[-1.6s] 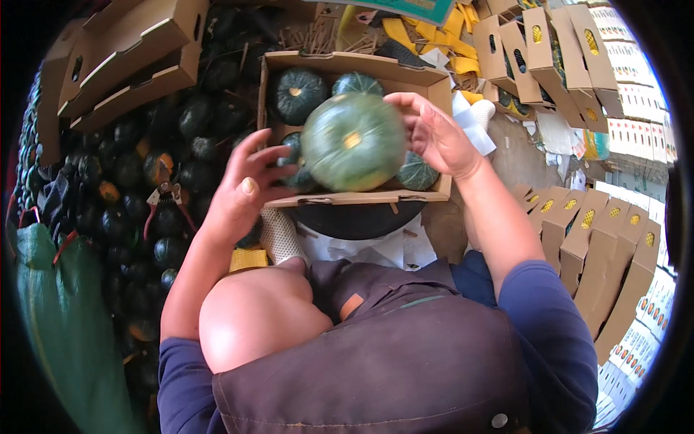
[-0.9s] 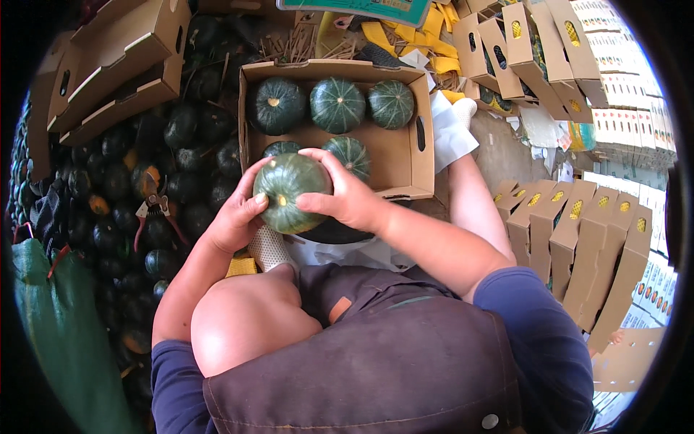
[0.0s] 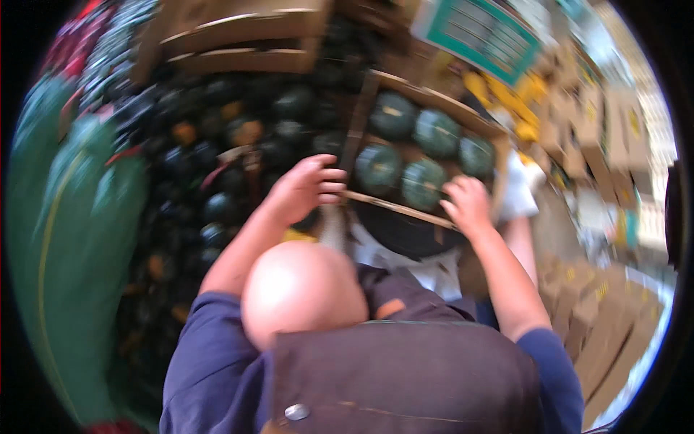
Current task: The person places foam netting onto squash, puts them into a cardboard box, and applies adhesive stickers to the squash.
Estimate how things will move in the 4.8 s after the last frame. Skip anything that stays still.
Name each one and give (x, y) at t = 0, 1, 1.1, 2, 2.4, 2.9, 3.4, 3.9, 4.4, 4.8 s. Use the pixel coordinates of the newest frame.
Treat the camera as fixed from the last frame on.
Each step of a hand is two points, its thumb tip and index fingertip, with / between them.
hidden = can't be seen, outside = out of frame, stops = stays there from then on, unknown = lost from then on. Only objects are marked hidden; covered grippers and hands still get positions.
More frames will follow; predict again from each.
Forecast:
bunch of black foam nets: hidden (130, 111) (130, 111) (145, 111) (158, 85) (281, 133) (281, 167) stops
black foam net sleeve: hidden hidden hidden hidden hidden hidden (352, 127) (410, 205) (459, 328) (487, 289)
left hand: (313, 162)/(330, 158) (170, 110)/(152, 98) (159, 106)/(140, 93) (153, 109)/(150, 105) (162, 105)/(150, 89) (197, 100)/(162, 88) (246, 160)/(244, 124) (375, 172)/(382, 115) (483, 285)/(476, 285) (463, 260)/(476, 247)
right hand: (447, 205)/(450, 190) (475, 219)/(477, 201) (476, 205)/(478, 186) (446, 175)/(445, 162) (371, 129)/(363, 106) (297, 141)/(294, 105) (337, 103)/(338, 106) (424, 170)/(429, 114) (479, 336)/(462, 301) (504, 306)/(518, 300)

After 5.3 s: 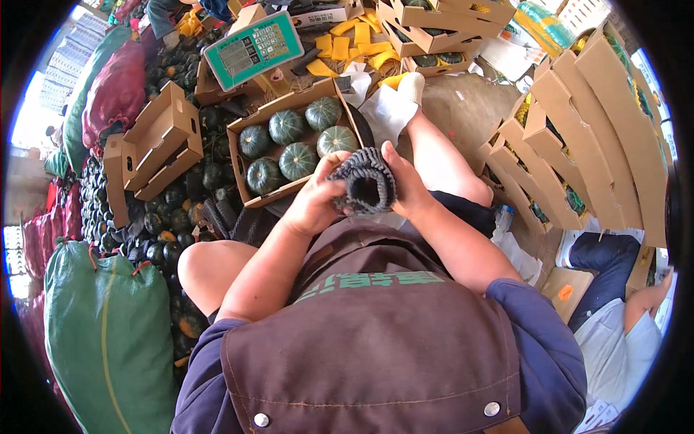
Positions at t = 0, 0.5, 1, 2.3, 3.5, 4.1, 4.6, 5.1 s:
dark green squash: (323, 114) (323, 114) (323, 114) (329, 143) (267, 115) (325, 145) (341, 153) (334, 125)
black foam net sleeve: (364, 182) (365, 193) (371, 155) (381, 136) (249, 140) (320, 108) (340, 155) (326, 129)
left hand: (341, 168)/(351, 157) (346, 164)/(369, 175) (358, 160)/(376, 159) (314, 130)/(333, 123) (229, 129)/(260, 90) (291, 121)/(307, 118) (303, 135)/(329, 131) (309, 131)/(323, 123)
right hand: (388, 143)/(363, 161) (386, 154)/(361, 168) (390, 138)/(364, 141) (407, 126)/(372, 106) (301, 188)/(292, 143) (347, 119)/(349, 105) (360, 121)/(352, 120) (328, 142)/(340, 97)

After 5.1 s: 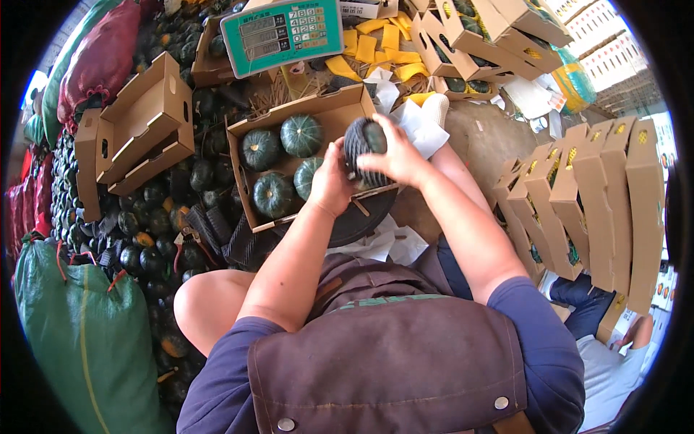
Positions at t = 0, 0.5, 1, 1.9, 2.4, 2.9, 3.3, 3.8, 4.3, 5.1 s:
light green squash: hidden (365, 168) (365, 168) (365, 168) (365, 168) (365, 168) (365, 168) (365, 168) (363, 162) (388, 214)
dark green squash: (371, 150) (340, 118) (342, 123) (341, 117) stops
black foam net sleeve: (360, 152) (329, 121) (332, 126) (340, 119) stops
black foam net sleeve: hidden hidden hidden (340, 259) (364, 272) (378, 245) (376, 237) (402, 244) (394, 224) (475, 227)
left hand: (336, 147)/(352, 140) (349, 188)/(343, 163) (341, 186)/(336, 161) (314, 234)/(306, 196) (357, 211)/(355, 213) (354, 231)/(357, 216) (362, 216)/(360, 204) (381, 212)/(396, 214) (373, 180)/(349, 136) (340, 184)/(386, 168)
right hand: (359, 166)/(377, 114) (346, 143)/(328, 109) (351, 147)/(331, 116) (327, 234)/(320, 197) (393, 271)/(373, 255) (415, 254)/(421, 231) (407, 217)/(389, 218) (418, 224)/(392, 231) (409, 237)/(385, 227) (454, 269)/(451, 218)

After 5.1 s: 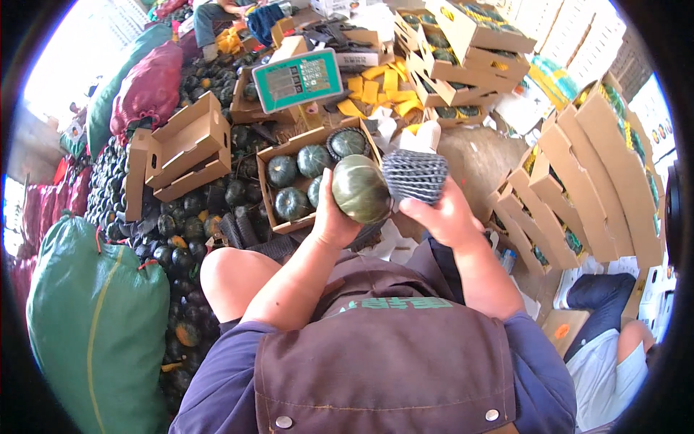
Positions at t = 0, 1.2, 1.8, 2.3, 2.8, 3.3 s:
light green squash: (361, 189) (341, 160) (358, 176) (322, 156) (362, 170) (372, 199)
black foam net sleeve: (414, 179) (367, 169) (364, 173) (299, 173) (361, 173) (371, 167)
left hand: (326, 169)/(362, 161) (333, 185)/(322, 136) (357, 200)/(348, 144) (271, 166)/(311, 132) (336, 178)/(343, 147) (345, 174)/(347, 163)
right hand: (402, 211)/(397, 176) (356, 218)/(351, 178) (363, 175)/(372, 126) (331, 241)/(331, 195) (402, 154)/(404, 134) (383, 174)/(391, 153)

